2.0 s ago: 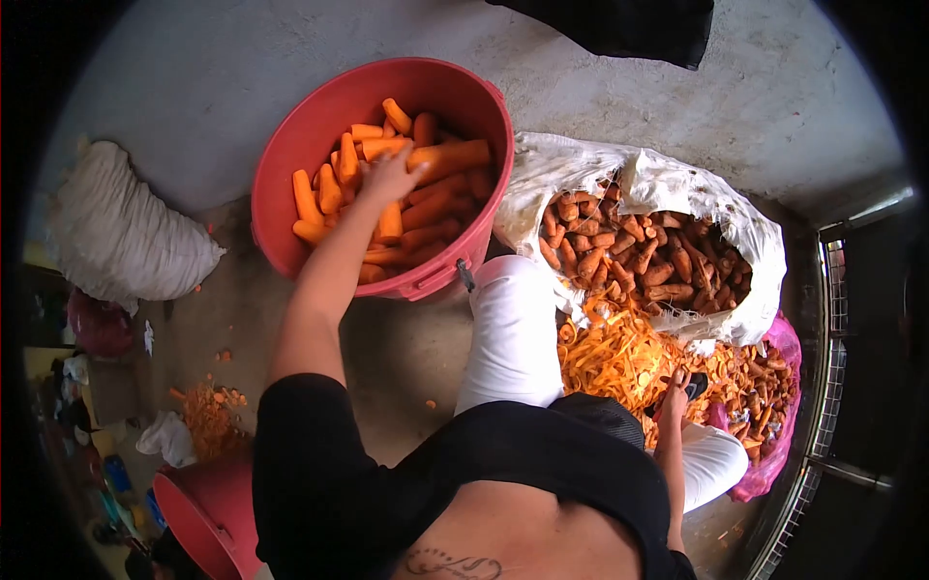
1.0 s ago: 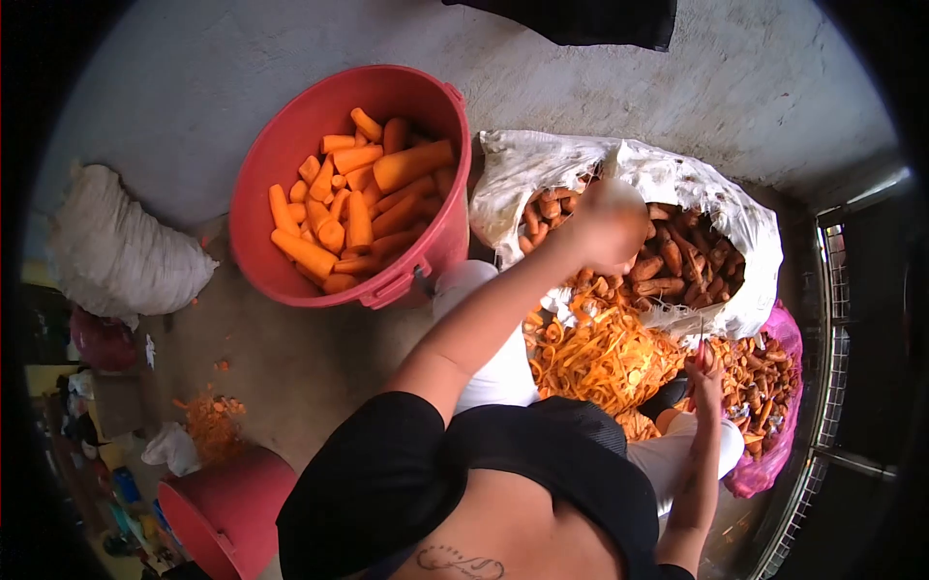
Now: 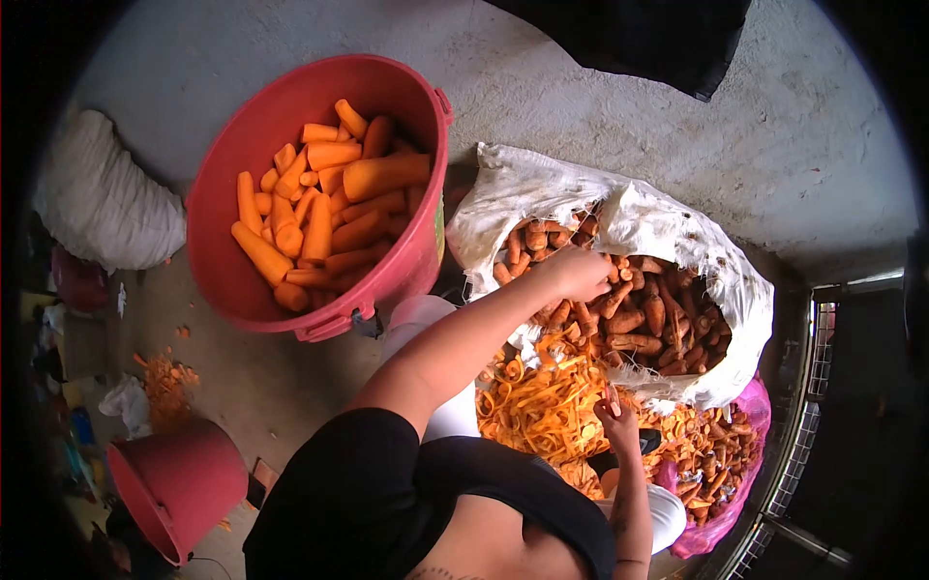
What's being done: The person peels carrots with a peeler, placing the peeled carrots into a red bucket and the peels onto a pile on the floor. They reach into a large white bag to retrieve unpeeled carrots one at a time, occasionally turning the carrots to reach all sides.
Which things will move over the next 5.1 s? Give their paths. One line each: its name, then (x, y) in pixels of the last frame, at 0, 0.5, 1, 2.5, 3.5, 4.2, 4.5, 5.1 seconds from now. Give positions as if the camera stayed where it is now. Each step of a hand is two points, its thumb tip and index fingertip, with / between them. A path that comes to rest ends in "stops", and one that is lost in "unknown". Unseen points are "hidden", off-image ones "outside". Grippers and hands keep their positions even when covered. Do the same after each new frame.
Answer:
metal loop peeler: (608, 405) (621, 413) (620, 423) (632, 415) (592, 417) (621, 415) (629, 422) (596, 427)
pink-handled knife: (613, 396) (625, 411) (625, 421) hidden hidden (607, 440) stops
long peeled carrot: hidden hidden hidden (505, 170) (597, 347) (602, 359) (599, 374) (592, 403)
left hand: (605, 292)/(604, 278) (296, 153)/(278, 162) (286, 185)/(284, 174) (475, 140)/(542, 171) (593, 331)/(606, 346) (607, 343)/(615, 354) (603, 358)/(610, 377) (597, 386)/(597, 405)
right hand: (599, 408)/(600, 410) (612, 416)/(614, 418) (613, 427)/(614, 430) (629, 415)/(620, 419) (595, 419)/(606, 404) (620, 419)/(625, 417) (652, 413)/(635, 423) (627, 409)/(621, 428)

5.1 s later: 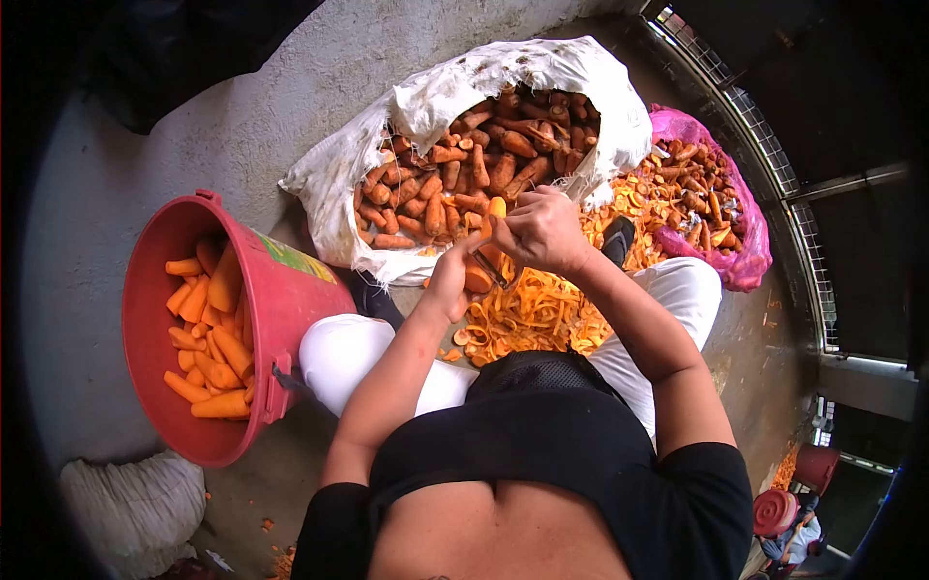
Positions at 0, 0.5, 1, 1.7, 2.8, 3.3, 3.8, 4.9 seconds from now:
metal loop peeler: (498, 258) (536, 231) (516, 227) (501, 270) (600, 186) (517, 267) (591, 194) (541, 210)
long peeled carrot: (486, 246) (486, 245) (479, 259) (480, 249) (483, 256) (479, 253) (491, 260) (493, 267)
left hand: (473, 232)/(493, 243) (479, 232)/(505, 243) (472, 244)/(495, 257) (475, 234)/(498, 236) (485, 244)/(513, 252) (481, 238)/(504, 244) (492, 248)/(512, 251) (483, 249)/(505, 262)
right hand: (502, 220)/(521, 238) (544, 195)/(550, 210) (517, 197)/(543, 222) (509, 234)/(532, 252) (610, 158)/(624, 187) (527, 234)/(544, 254) (606, 177)/(613, 202) (544, 177)/(557, 202)

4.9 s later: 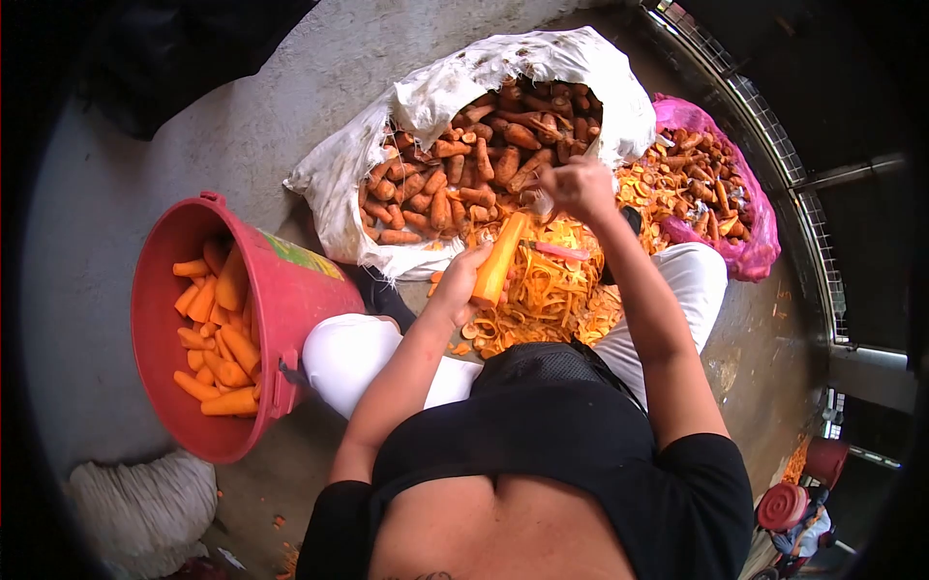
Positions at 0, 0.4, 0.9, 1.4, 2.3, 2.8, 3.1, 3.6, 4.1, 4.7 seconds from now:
metal loop peeler: (543, 200) (595, 203) (582, 243) (587, 249) (543, 235) (521, 215) (537, 173) (550, 123) (401, 150) (383, 147)
long peeled carrot: (499, 260) (493, 240) (263, 229) (213, 333) stops
left hand: (486, 240)/(509, 253) (476, 228)/(492, 233) (156, 314)/(181, 275) (361, 176)/(329, 146) (421, 202)/(408, 184) (423, 196)/(412, 181) (431, 199)/(420, 184) (436, 203)/(427, 188) (432, 226)/(431, 215) (415, 227)/(411, 215)
right hand: (545, 167)/(559, 191) (589, 196)/(597, 212) (566, 247)/(587, 247) (579, 262)/(595, 255) (548, 238)/(555, 238) (526, 213)/(533, 214) (546, 173)/(550, 172) (567, 125)/(569, 117) (404, 158)/(407, 150) (373, 160)/(387, 151)

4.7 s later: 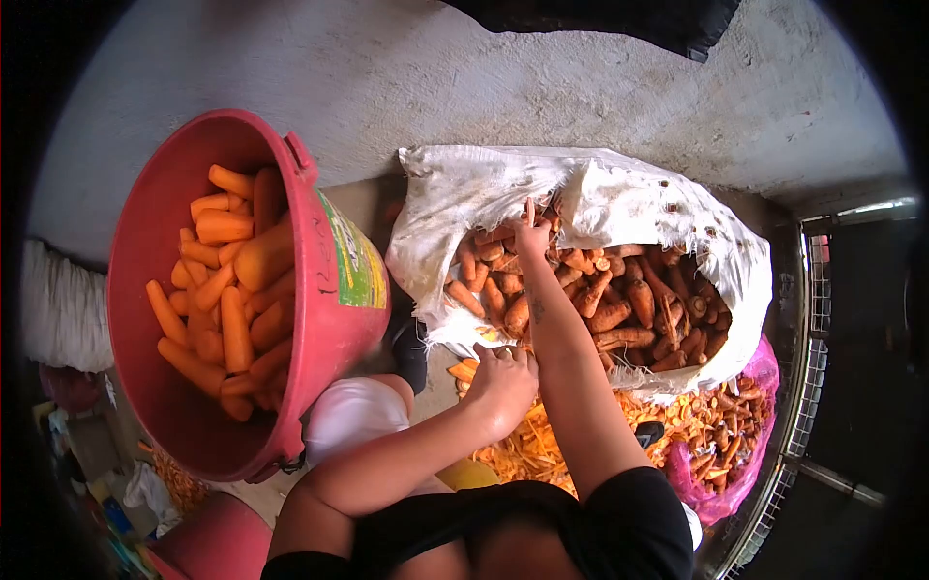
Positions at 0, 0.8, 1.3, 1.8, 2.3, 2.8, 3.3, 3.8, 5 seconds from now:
metal loop peeler: (528, 213) (587, 289) (632, 394) (587, 432) (607, 503) (600, 505) (594, 460) (606, 460) (543, 534)
pink-handled knife: (582, 421) (582, 421) (582, 421) (580, 434) (612, 477) (603, 487) (593, 462) (600, 474) (560, 497)
thick tapered carrot: (501, 231) (548, 264) (587, 330) (580, 398) (583, 435) (574, 427) (565, 478) (545, 508) (521, 488)
left hand: (511, 383)/(515, 363) (554, 340)/(509, 286) (607, 372)/(581, 355) (562, 412)/(575, 377) (566, 443)/(580, 425) (548, 433)/(568, 414) (565, 486)/(575, 470) (573, 516)/(577, 503) (534, 471)/(548, 481)
right hand: (509, 219)/(527, 218) (592, 276)/(557, 270) (622, 399)/(623, 400) (584, 440)/(594, 443) (603, 498)/(605, 476) (596, 497)/(587, 497) (592, 460)/(593, 459) (598, 466)/(603, 464) (577, 520)/(576, 523)

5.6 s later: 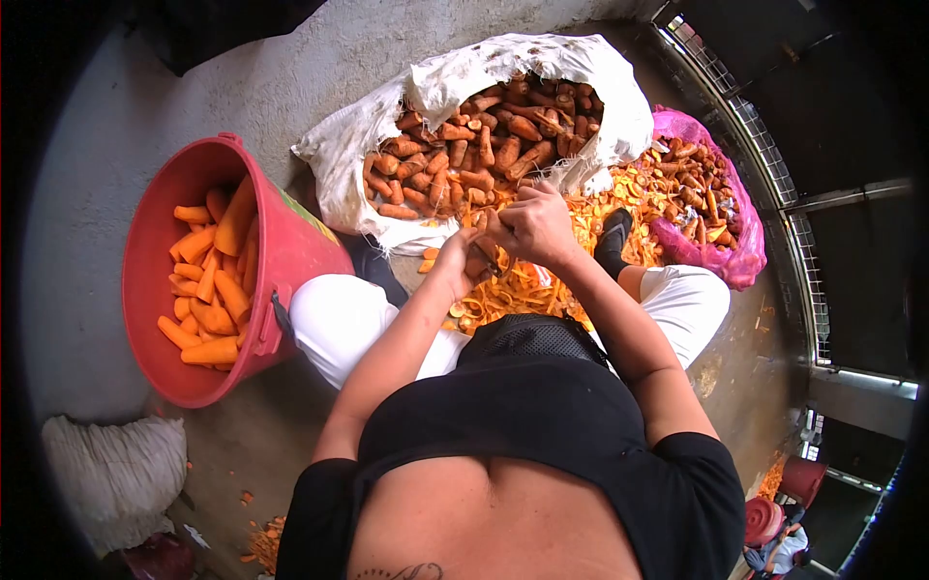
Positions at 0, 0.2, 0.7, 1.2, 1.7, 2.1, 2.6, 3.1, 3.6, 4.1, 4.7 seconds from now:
metal loop peeler: (492, 252) (487, 254) (523, 220) (547, 204) (497, 245) (552, 191) (490, 246) (547, 193) (495, 244) (558, 192) (530, 202)
thick tapered carrot: (480, 252) (480, 255) (497, 257) (481, 240) (475, 251) (505, 246) (478, 245) (506, 247) (481, 246) (496, 242) (495, 252)
left hand: (473, 229)/(491, 235) (474, 232)/(495, 238) (491, 234)/(510, 247) (479, 220)/(495, 231) (475, 226)/(493, 229) (495, 229)/(516, 241) (472, 223)/(490, 229) (496, 229)/(517, 244) (477, 222)/(497, 225) (487, 224)/(510, 237) (490, 230)/(506, 243)
right hand: (495, 216)/(520, 233) (495, 218)/(520, 234) (527, 187)/(541, 201) (558, 185)/(562, 208) (504, 215)/(519, 231) (555, 170)/(571, 190) (500, 219)/(512, 233) (555, 179)/(568, 198) (507, 213)/(520, 230) (574, 171)/(580, 197) (538, 178)/(545, 205)

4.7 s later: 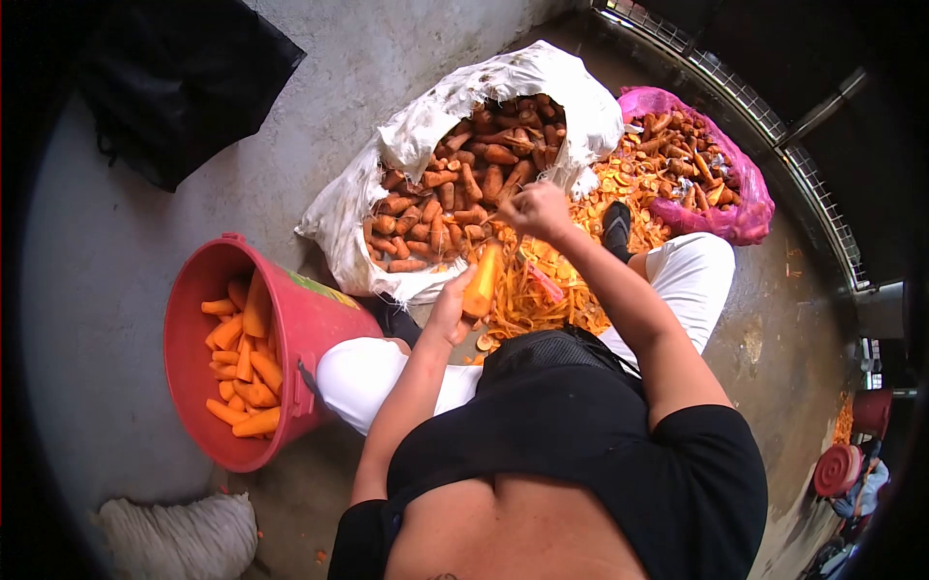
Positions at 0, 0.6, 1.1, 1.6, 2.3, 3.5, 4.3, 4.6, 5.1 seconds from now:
metal loop peeler: (502, 226) (479, 273) (520, 207) (499, 234) (470, 280) (459, 278) (476, 276) (472, 254) (492, 252)
thick tapered carrot: (482, 281) (468, 280) (483, 272) (482, 279) (464, 284) (457, 280) (464, 275) stops
left hand: (471, 264)/(491, 270) (458, 260)/(477, 261) (465, 257)/(494, 266) (466, 264)/(489, 271) (452, 264)/(469, 264) (444, 261)/(460, 260) (451, 255)/(470, 258) stops
right hand: (503, 203)/(518, 225) (481, 243)/(499, 250) (524, 177)/(538, 197) (491, 208)/(517, 223) (473, 251)/(491, 258) (463, 245)/(482, 254) (479, 240)/(492, 252) (479, 225)/(490, 239) (493, 219)/(501, 232)

